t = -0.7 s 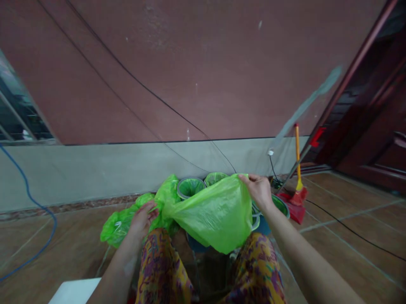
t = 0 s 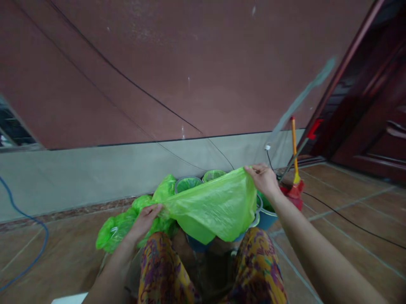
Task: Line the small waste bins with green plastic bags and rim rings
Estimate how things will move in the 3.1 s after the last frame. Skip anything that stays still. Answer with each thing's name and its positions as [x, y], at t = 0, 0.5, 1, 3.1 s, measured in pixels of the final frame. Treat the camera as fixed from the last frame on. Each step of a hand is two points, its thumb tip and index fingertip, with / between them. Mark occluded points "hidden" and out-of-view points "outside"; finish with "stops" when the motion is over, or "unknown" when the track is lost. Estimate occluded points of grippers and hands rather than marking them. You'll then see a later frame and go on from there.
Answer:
green plastic bin liner: [213, 205] [199, 203] [199, 214] [207, 241]
left hand: [165, 206]/[167, 211] [145, 177]/[142, 178] [194, 177]/[194, 175] [166, 236]/[180, 237]
right hand: [245, 167]/[245, 172] [232, 164]/[231, 172] [201, 196]/[205, 176] outside

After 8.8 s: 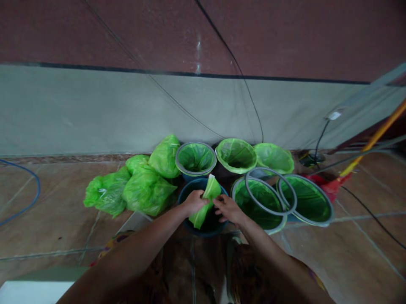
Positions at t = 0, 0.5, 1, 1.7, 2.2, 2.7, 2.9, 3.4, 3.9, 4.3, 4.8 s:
green plastic bin liner: [205, 203] [209, 208] [208, 206] [205, 208] [205, 205] [210, 205] [208, 205] [210, 204] [211, 205] [211, 210] [212, 209]
left hand: [208, 203]/[208, 202] [209, 206]/[210, 204] [187, 193]/[191, 194] [199, 194]/[204, 195] [191, 193]/[201, 181] [188, 189]/[189, 190] [191, 189]/[190, 191] [191, 200]/[195, 197] [198, 194]/[197, 195] [203, 190]/[202, 191] [191, 191]/[191, 191]

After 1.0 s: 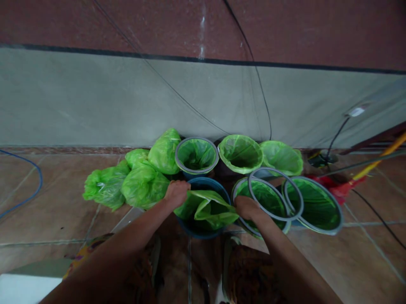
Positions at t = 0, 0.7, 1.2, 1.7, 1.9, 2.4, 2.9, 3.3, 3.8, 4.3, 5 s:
green plastic bin liner: [207, 209] [203, 211] [204, 208] [208, 207] [207, 207] [209, 206] [210, 207] [209, 212] [210, 211] [212, 217] [215, 212]
left hand: [185, 193]/[189, 194] [197, 196]/[202, 197] [189, 194]/[200, 182] [186, 189]/[188, 190] [190, 189]/[189, 191] [189, 200]/[193, 197] [197, 194]/[196, 195] [202, 192]/[201, 191] [190, 191]/[190, 191] [196, 190]/[196, 193] [178, 185]/[178, 188]

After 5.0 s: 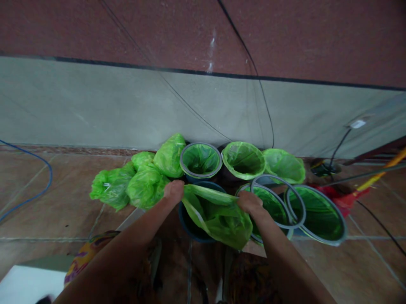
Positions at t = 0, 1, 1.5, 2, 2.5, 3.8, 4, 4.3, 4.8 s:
green plastic bin liner: [218, 216] [213, 224] [212, 227] [213, 224] [209, 220] [209, 221] [210, 220] [211, 219] [212, 225]
left hand: [182, 188]/[182, 190] [182, 193]/[183, 195] [194, 194]/[195, 196] [191, 196]/[192, 198] [185, 191]/[187, 192] [200, 192]/[198, 195] [193, 194]/[193, 196] [186, 193]/[189, 193] [201, 198]/[200, 200]
right hand: [239, 201]/[238, 198] [232, 198]/[231, 200] [217, 200]/[214, 183] [219, 192]/[219, 196] [237, 199]/[234, 196] [220, 192]/[219, 193] [227, 190]/[226, 193] [235, 198]/[234, 199] [210, 200]/[208, 192]

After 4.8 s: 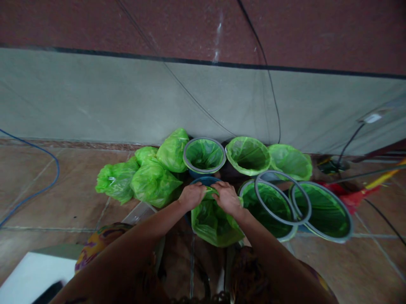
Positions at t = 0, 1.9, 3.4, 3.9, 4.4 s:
green plastic bin liner: [216, 220] [213, 209] [207, 205] [203, 209] [204, 208]
left hand: [205, 193]/[204, 195] [187, 189]/[188, 191] [192, 181]/[191, 182] unknown

